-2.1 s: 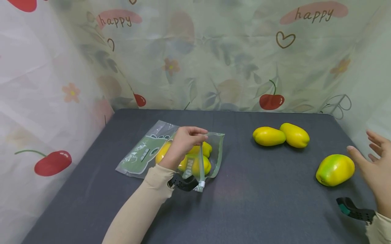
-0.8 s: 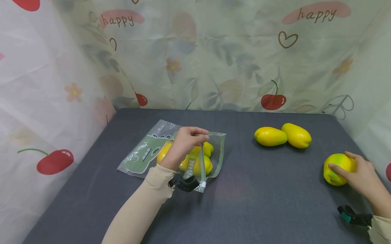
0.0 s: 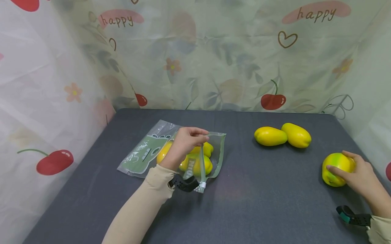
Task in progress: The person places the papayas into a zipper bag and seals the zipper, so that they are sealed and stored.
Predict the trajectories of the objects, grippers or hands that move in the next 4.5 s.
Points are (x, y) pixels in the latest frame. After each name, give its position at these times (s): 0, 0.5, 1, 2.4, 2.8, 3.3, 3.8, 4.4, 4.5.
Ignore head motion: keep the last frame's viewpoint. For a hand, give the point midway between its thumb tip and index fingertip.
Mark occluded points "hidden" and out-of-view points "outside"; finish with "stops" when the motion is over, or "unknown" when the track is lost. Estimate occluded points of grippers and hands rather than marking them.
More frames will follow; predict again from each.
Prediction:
yellow papaya with green streak: (338, 170) (330, 161) (308, 154) (238, 168) (226, 171) (221, 169) (216, 166) (210, 164) (208, 165)
yellow papaya: (167, 153) (167, 153) (167, 153) (167, 153) (167, 153) (165, 154) (162, 153) stops
yellow papaya: (197, 165) (197, 165) (197, 165) (197, 165) (197, 165) (192, 164) (187, 164) (183, 162) (182, 162)
right hand: (334, 156) (324, 149) (301, 143) (235, 162) (224, 166) (218, 166) (217, 165) (213, 163) (211, 164)

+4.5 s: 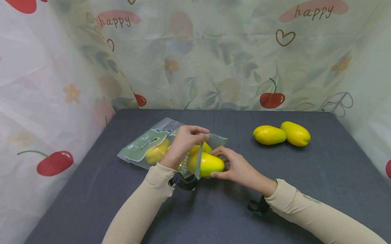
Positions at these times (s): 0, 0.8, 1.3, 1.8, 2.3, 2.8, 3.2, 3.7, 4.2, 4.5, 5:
yellow papaya with green streak: (206, 164) (199, 165) (195, 166) stops
yellow papaya: (181, 162) (176, 157) (170, 155) stops
right hand: (210, 163) (210, 164) (208, 169) (207, 172) (207, 172) (210, 168) (218, 159) (236, 143) (262, 123) (265, 122) (264, 127)

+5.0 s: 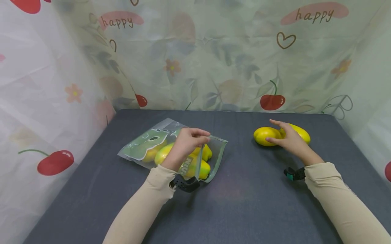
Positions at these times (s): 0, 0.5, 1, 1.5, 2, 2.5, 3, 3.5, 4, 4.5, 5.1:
yellow papaya: (269, 136) (267, 137) (263, 140) (262, 142) (261, 142) (255, 145) (245, 154) (235, 162) (224, 163) (219, 161) (212, 158)
yellow papaya: (200, 151) (200, 151) (200, 151) (200, 151) (200, 151) (200, 151) (200, 151) (200, 151) (200, 151) (197, 148) (186, 139)
right hand: (264, 128) (262, 134) (258, 137) (257, 139) (257, 139) (252, 143) (242, 151) (231, 159) (225, 162) (223, 160) (222, 159)

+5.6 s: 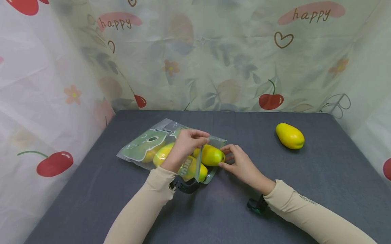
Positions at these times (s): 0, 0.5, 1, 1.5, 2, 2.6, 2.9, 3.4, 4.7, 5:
right hand: (218, 156) (218, 157) (215, 162) (215, 162) (220, 158) (251, 128) (271, 119) (290, 116) (288, 130) (288, 129)

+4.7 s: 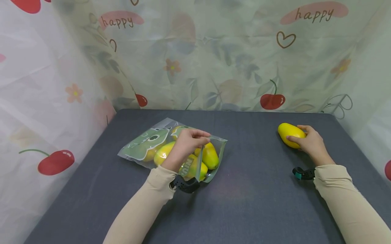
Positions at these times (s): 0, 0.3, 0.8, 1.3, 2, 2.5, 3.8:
yellow papaya: (292, 136) (292, 135) (291, 130) (286, 127) (278, 129) (265, 139) (234, 171)
right hand: (289, 130) (289, 129) (289, 125) (285, 122) (277, 126) (264, 137) (231, 168)

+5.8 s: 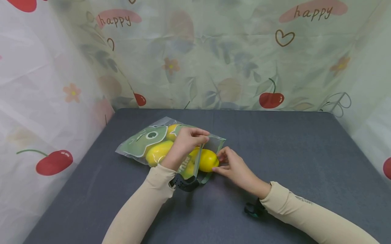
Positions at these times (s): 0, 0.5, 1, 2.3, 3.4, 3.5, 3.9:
yellow papaya with green streak: (185, 169) (185, 169) (185, 169) (169, 163) (179, 155) stops
yellow papaya: (204, 160) (200, 162) (196, 161) (193, 161) (197, 156) (197, 155) (198, 153)
left hand: (209, 136) (209, 136) (208, 136) (207, 135) (207, 127) (207, 126) (208, 122)
right hand: (214, 162) (210, 166) (207, 167) (207, 170) (211, 170) (211, 170) (207, 172)

